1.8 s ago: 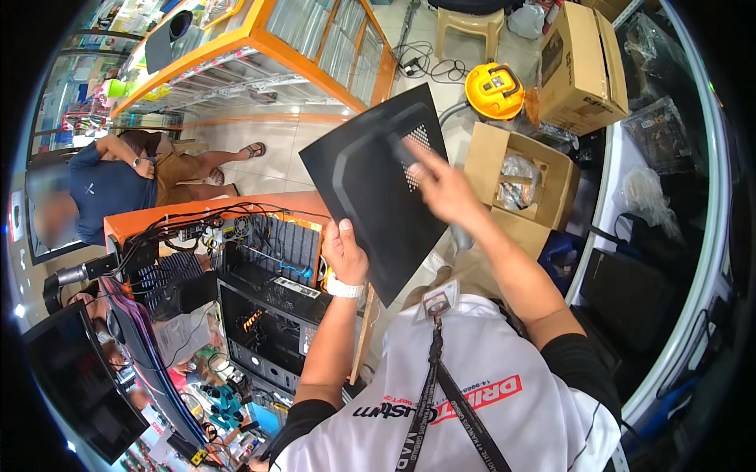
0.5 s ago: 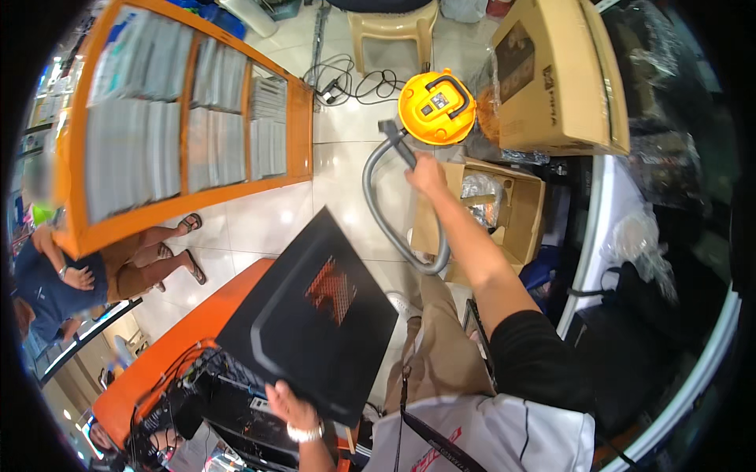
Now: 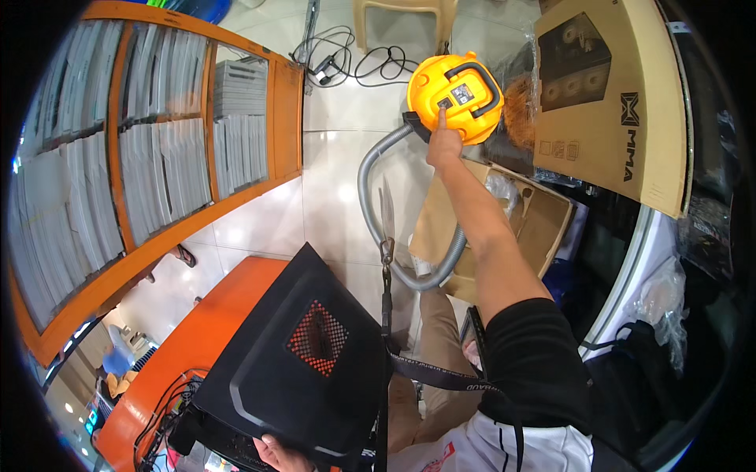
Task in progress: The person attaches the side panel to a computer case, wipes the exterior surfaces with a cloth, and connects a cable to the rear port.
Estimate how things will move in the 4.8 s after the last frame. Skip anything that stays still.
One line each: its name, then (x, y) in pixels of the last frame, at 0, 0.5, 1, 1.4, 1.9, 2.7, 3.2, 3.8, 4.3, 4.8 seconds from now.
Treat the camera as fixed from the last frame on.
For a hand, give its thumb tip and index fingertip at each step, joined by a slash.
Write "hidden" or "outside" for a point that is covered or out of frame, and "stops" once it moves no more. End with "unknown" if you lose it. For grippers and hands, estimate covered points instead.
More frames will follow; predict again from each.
black vented computer side panel: (295, 360) (286, 376) (296, 419) (277, 434) (269, 428) (269, 434) (269, 434) (272, 436) (271, 428) (271, 412)
gray vacuum hose with black nozzle: (418, 127) (514, 212) (415, 425) stops
left hand: (277, 441)/(263, 430) (263, 465)/(267, 452) outside outside (264, 466)/(261, 462) (274, 468)/(250, 460) (274, 469)/(250, 461) (272, 468)/(252, 459) (277, 470)/(263, 468) (278, 454)/(271, 456)
right hand: (434, 149)/(441, 128) (506, 236)/(529, 233) (394, 397)/(382, 375) (305, 457)/(306, 440) (278, 455)/(268, 445) (260, 460)/(225, 451) (258, 451)/(221, 441) (264, 455)/(222, 443) (242, 434)/(233, 420) (260, 449)/(245, 438)

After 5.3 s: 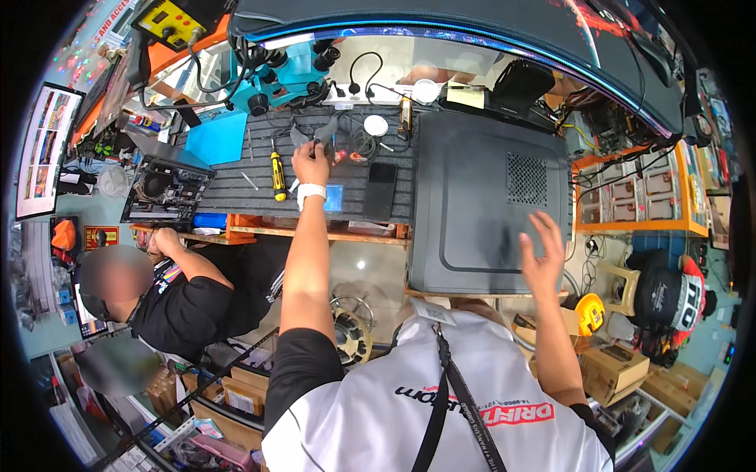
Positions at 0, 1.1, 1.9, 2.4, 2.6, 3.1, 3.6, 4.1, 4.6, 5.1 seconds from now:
folded gray cleaning cloth: (321, 136) (538, 222) (548, 193) (554, 219) (588, 220) (475, 138) (467, 130) (448, 122) (438, 140) (427, 233)
bottle with white cap: (425, 91) (423, 92) (467, 176) (455, 225) (378, 240) (339, 208) (346, 176) stops
left hand: (322, 146)/(318, 145) (423, 108)/(407, 86) (467, 195)/(457, 151) (451, 237)/(432, 205) (393, 246)/(357, 231) (356, 214)/(328, 205) (359, 187)/(336, 172) (413, 269)/(380, 245) (437, 279)/(397, 259) (437, 274)/(395, 258)
right hand: (523, 235)/(530, 216) (549, 242)/(557, 225) (545, 207)/(546, 191) (576, 220)/(555, 202) (585, 233)/(575, 207) (460, 172)/(462, 141) (455, 159)/(458, 129) (430, 152)/(435, 126) (425, 194)/(418, 163) (436, 240)/(411, 219)

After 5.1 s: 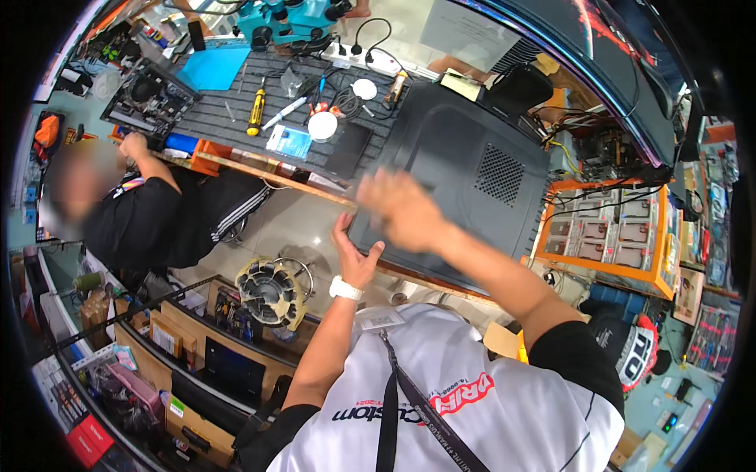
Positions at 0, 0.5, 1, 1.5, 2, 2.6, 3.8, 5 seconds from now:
folded gray cleaning cloth: (380, 195) (420, 89) (382, 178) (490, 123) (525, 148) (491, 121) (537, 174) (499, 151)
left hand: (382, 243)/(343, 216) (382, 248)/(350, 220) (387, 251)/(357, 220) (400, 273)/(389, 233) (399, 277)/(385, 239) (395, 275)/(383, 237) (391, 273)/(378, 234) (376, 255)/(356, 208)
right hand: (388, 206)/(369, 177) (395, 151)/(383, 128) (410, 183)/(380, 156) (481, 132)/(486, 125) (512, 149)/(517, 144) (460, 133)/(467, 116) (526, 184)/(536, 169) (479, 174)/(492, 148)

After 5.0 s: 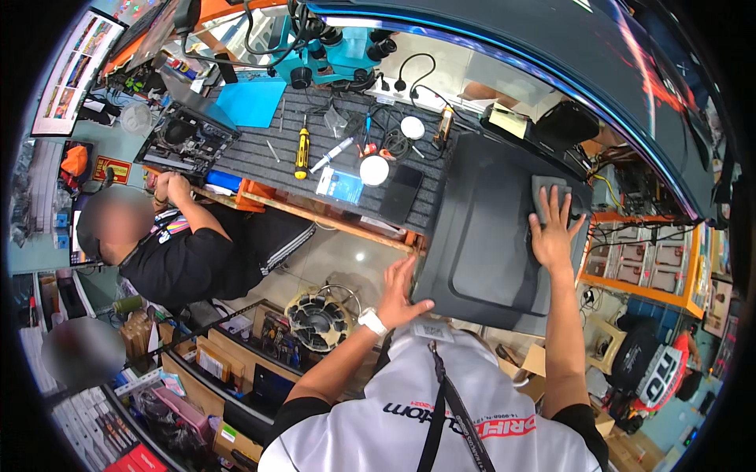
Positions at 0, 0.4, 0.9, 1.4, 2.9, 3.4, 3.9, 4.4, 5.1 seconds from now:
folded gray cleaning cloth: (549, 197) (560, 282) (554, 241) (558, 248) (562, 204) (566, 255) (559, 251) (548, 268) (550, 268)
left hand: (433, 302)/(413, 257) (434, 315)/(419, 271) (424, 309)/(409, 267) (429, 130)/(429, 124) (469, 218)/(466, 193) (449, 206)/(428, 178) (383, 250)/(382, 263) (395, 207)/(382, 203) (451, 120)/(444, 116)
right hand: (530, 220)/(542, 193) (541, 284)/(562, 264) (533, 252)/(551, 232) (546, 254)/(560, 236) (541, 209)/(553, 188) (549, 272)/(567, 244) (543, 276)/(556, 249) (535, 285)/(544, 260) (535, 290)/(546, 266)

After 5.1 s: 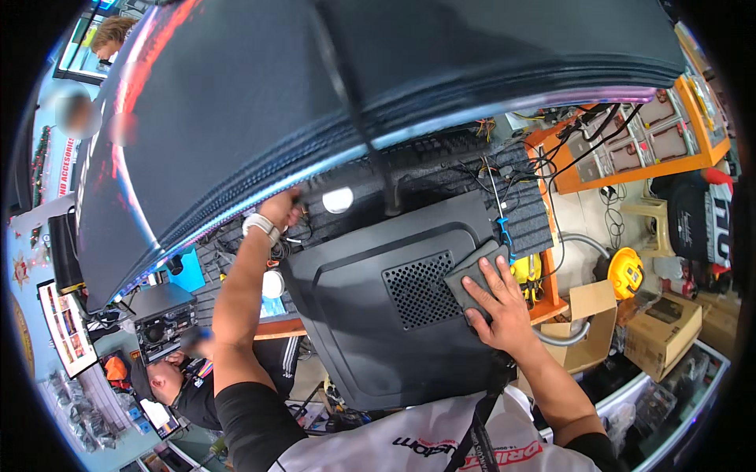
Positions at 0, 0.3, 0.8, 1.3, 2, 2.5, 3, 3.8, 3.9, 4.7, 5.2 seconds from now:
folded gray cleaning cloth: (476, 276) (480, 276) (481, 277) (474, 277) (469, 275) (466, 274) (466, 275) (463, 275) (462, 275) (464, 273) (391, 259)
black keyboard: (384, 169) (394, 163) (411, 155) (428, 147) (385, 147) (383, 150) (386, 151) (395, 145) (400, 142) (403, 144) (393, 167)
left hand: (298, 187)/(295, 184) (268, 164)/(274, 159) (276, 173)/(281, 170) (397, 171)/(407, 152) (403, 164)/(404, 158) (415, 166)/(422, 158) (413, 163)/(417, 165) (416, 172)/(413, 172) (428, 173)/(428, 171) (435, 180)/(435, 177) (333, 227)/(333, 226)

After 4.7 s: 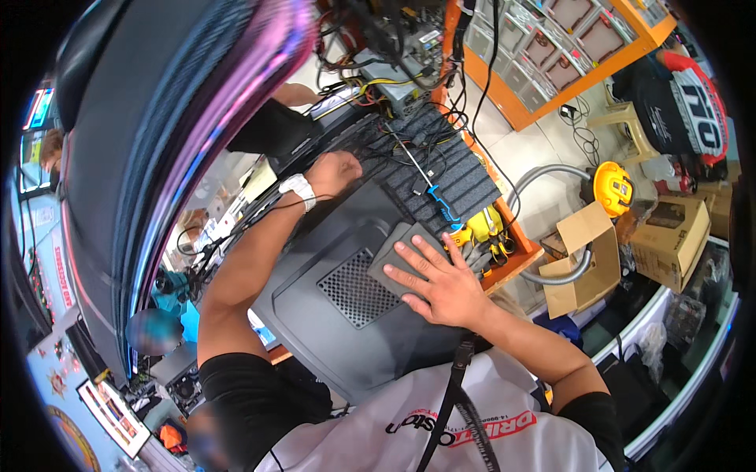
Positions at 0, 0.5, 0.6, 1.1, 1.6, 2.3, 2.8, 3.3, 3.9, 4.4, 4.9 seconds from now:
folded gray cleaning cloth: (400, 257) (329, 267) (325, 271) (325, 278) stops
black keyboard: (319, 151) (317, 176) stops
small case screw: hidden (255, 266) (266, 291) (377, 284) (382, 184) (361, 184) (380, 188) (369, 196) hidden hidden hidden
left hand: (356, 174)/(355, 171) (268, 257)/(269, 256) (273, 278)/(276, 277) (368, 278)/(378, 277) (332, 278)/(343, 280) (326, 286)/(336, 298) (359, 249)/(335, 246) (377, 218)/(335, 200) (367, 222)/(340, 206) (376, 333)/(386, 320) (412, 321)/(388, 292)
right hand: (407, 299)/(386, 270) (343, 315)/(318, 289) (334, 315)/(312, 289) (395, 296)/(391, 283) (386, 192)/(380, 184) (366, 188)/(361, 183) (386, 190)/(380, 183) (379, 201)/(370, 195) (371, 190)/(379, 193) (371, 178)/(371, 180) (424, 255)/(423, 247)

